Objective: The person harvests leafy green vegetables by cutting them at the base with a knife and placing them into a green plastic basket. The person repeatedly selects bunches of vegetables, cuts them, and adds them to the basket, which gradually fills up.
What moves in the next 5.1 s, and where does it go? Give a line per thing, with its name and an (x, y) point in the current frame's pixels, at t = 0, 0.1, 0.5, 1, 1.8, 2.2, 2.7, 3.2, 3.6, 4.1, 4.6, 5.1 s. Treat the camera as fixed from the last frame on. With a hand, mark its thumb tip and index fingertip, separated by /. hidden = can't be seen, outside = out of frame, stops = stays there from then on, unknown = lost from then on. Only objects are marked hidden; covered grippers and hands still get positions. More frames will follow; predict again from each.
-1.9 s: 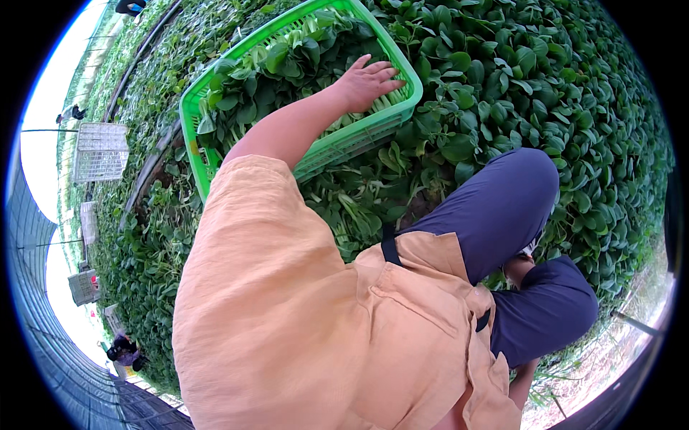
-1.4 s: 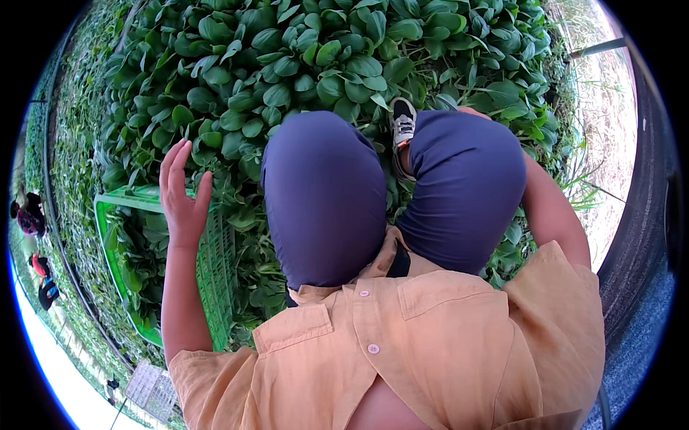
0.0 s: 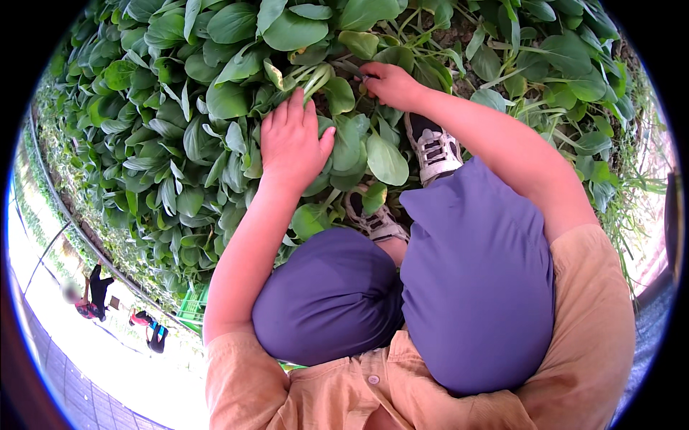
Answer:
curved knife with wooden handle: (356, 71) (354, 73) (353, 73) (425, 47) (406, 43) (404, 1) (370, 34) (357, 36) (461, 49) (463, 54) (391, 109) (385, 108)
bunch of bok choy: (307, 86) (307, 86) (308, 87) (389, 98) (287, 63) (281, 70) (283, 83) (283, 82) (319, 130) (371, 121) (377, 196) (293, 184)
left hand: (327, 129)/(309, 102) (327, 130)/(307, 103) (327, 133)/(311, 101) (362, 141)/(358, 85) (304, 57)/(319, 35) (303, 65)/(321, 30) (305, 78)/(316, 47) (309, 80)/(319, 46) (337, 127)/(349, 82) (283, 141)/(310, 127) (406, 208)/(382, 161) (309, 189)/(296, 149)
right hand: (365, 79)/(357, 74) (364, 81)/(356, 79) (357, 84)/(359, 80) (406, 90)/(397, 74) (413, 53)/(407, 41) (401, 6)/outside (367, 37)/(365, 35) (358, 38)/(357, 41) (443, 40)/(438, 29) (467, 63)/(431, 60) (395, 118)/(393, 121) (412, 124)/(389, 113)

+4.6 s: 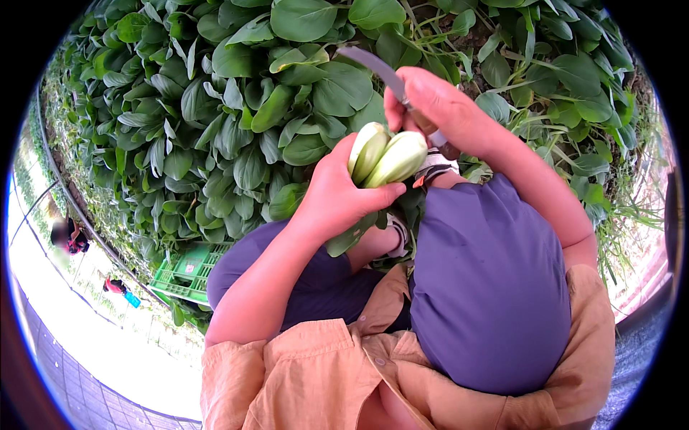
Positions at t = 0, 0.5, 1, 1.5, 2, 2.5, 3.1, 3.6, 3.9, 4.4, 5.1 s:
curved knife with wooden handle: (398, 89) (391, 91) (387, 93) (384, 94) (378, 90) (424, 69) (462, 43) (384, 68) hidden hidden hidden
bunch of bok choy: (371, 172) (285, 155) (344, 164) (327, 166) (331, 166) (325, 160) (315, 132) (360, 166) (290, 146) (291, 157) (291, 161)
left hand: (399, 192)/(380, 142) (301, 163)/(294, 121) (358, 177)/(373, 121) (339, 180)/(343, 131) (345, 183)/(338, 138) (347, 186)/(344, 131) (344, 138)/(338, 87) (365, 186)/(376, 136) (300, 156)/(293, 119) (303, 167)/(297, 130) (302, 168)/(296, 139)
right hand: (401, 97)/(398, 103) (415, 115)/(393, 101) (407, 122)/(399, 114) (395, 94)/(382, 87) (387, 93)/(374, 92) (412, 81)/(395, 63) (433, 63)/(435, 48) (396, 88)/(385, 73) (404, 101)/(387, 91) (370, 62)/(361, 47) (362, 89)/(363, 80)

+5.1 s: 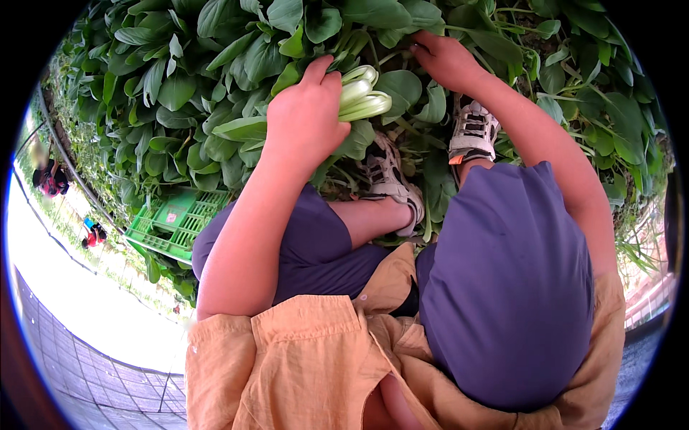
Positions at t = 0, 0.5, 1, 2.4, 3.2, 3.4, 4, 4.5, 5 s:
curved knife with wooden handle: hidden hidden hidden (195, 380) outside outside outside outside hidden
bunch of bok choy: (321, 107) (314, 109) (311, 113) (246, 379) (208, 317) (205, 276) (208, 252) (206, 265) (208, 263)
left hand: (332, 117)/(333, 83) (324, 118)/(325, 79) (328, 125)/(324, 80) (250, 378)/(234, 342) (217, 309)/(196, 315) (211, 269)/(206, 266) (223, 251)/(218, 238) (227, 266)/(225, 261) (228, 260)/(224, 253)
right hand: (414, 49)/(414, 40) (404, 47)/(401, 38) (405, 59)/(404, 60) (206, 378)/(187, 344) (234, 423)/(211, 396) outside outside/(547, 393) (535, 425)/(575, 388) (595, 363)/(634, 307)

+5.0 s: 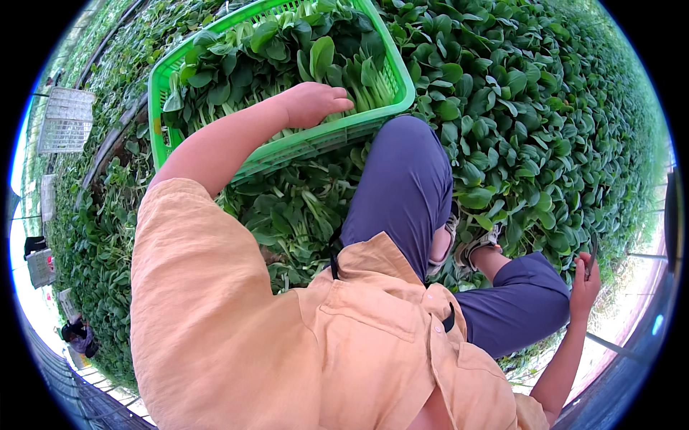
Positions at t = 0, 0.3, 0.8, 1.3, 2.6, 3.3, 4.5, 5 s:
curved knife with wooden handle: (589, 264) (588, 266) (586, 277) (531, 237) (493, 190) (487, 178) (530, 198) (507, 193)
bunch of bok choy: hidden hidden hidden hidden (512, 163) (510, 160) (518, 197) (519, 159)
left hand: (324, 113)/(341, 110) (358, 104)/(380, 87) (354, 96)/(373, 79) (450, 149)/(465, 134) (494, 171)/(506, 172) (499, 165)/(504, 165) (524, 209)/(518, 195) (515, 172)/(522, 178)
right hand: (581, 261)/(582, 254) (582, 263)/(581, 258) (579, 281)/(578, 279) (529, 246)/(526, 237) (495, 190)/(487, 190) (488, 177)/(480, 175) (527, 198)/(523, 196) (507, 197)/(506, 193)

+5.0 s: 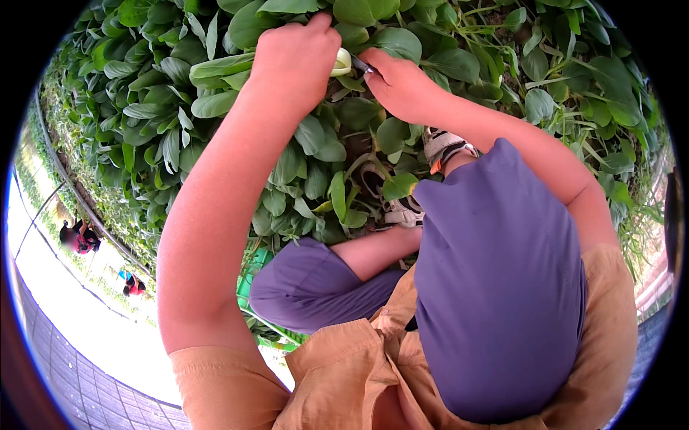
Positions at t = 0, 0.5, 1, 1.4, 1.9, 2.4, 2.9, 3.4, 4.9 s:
curved knife with wooden handle: (363, 66) (387, 61) (414, 56) (438, 54) (403, 61) (394, 66) (387, 69) (382, 72) (378, 46)
bunch of bok choy: (274, 71) (252, 87) (251, 88) (292, 137) (372, 130) (241, 113) (237, 120) (274, 165) (321, 329)
left hand: (307, 69)/(321, 45) (275, 77)/(287, 54) (272, 82)/(283, 48) (324, 136)/(341, 74) (394, 160)/(375, 91) (261, 110)/(269, 75) (259, 116)/(264, 74) (304, 169)/(315, 114) (300, 340)/(287, 299)
right hand: (370, 74)/(363, 64) (346, 56)/(344, 52) (328, 53)/(330, 49) (415, 67)/(410, 49) (392, 70)/(376, 73) (332, 61)/(331, 57) (311, 65)/(315, 69) (354, 58)/(348, 55) (337, 27)/(348, 36)

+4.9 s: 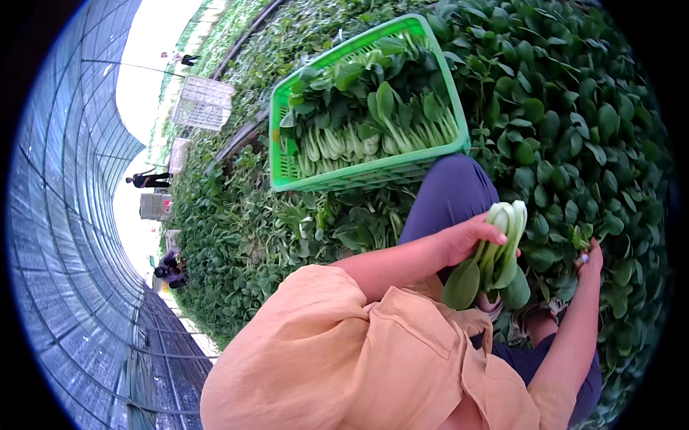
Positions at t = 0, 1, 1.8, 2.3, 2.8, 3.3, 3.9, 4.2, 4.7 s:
curved knife with wooden handle: (584, 257) (572, 192) (625, 269) (527, 222) (504, 232) (524, 221) (528, 211) (567, 215) (573, 244)
bunch of bok choy: (492, 254) (520, 242) (429, 209) (416, 214) (432, 229) (448, 258) (444, 259) (375, 138) (416, 118)
left hand: (502, 240)/(521, 220) (514, 276)/(524, 207) (382, 167)/(440, 136) (364, 173)/(431, 146) (403, 209)/(455, 176) (443, 256)/(480, 218) (438, 226)/(487, 215) (390, 146)/(398, 92) (422, 137)/(449, 139)
right hand: (596, 234)/(590, 239) (549, 193)/(552, 193) (621, 246)/(622, 205) (517, 242)/(521, 233) (481, 253)/(491, 235) (493, 238)/(504, 222) (502, 207)/(508, 192) (547, 203)/(544, 191) (551, 235)/(555, 226)

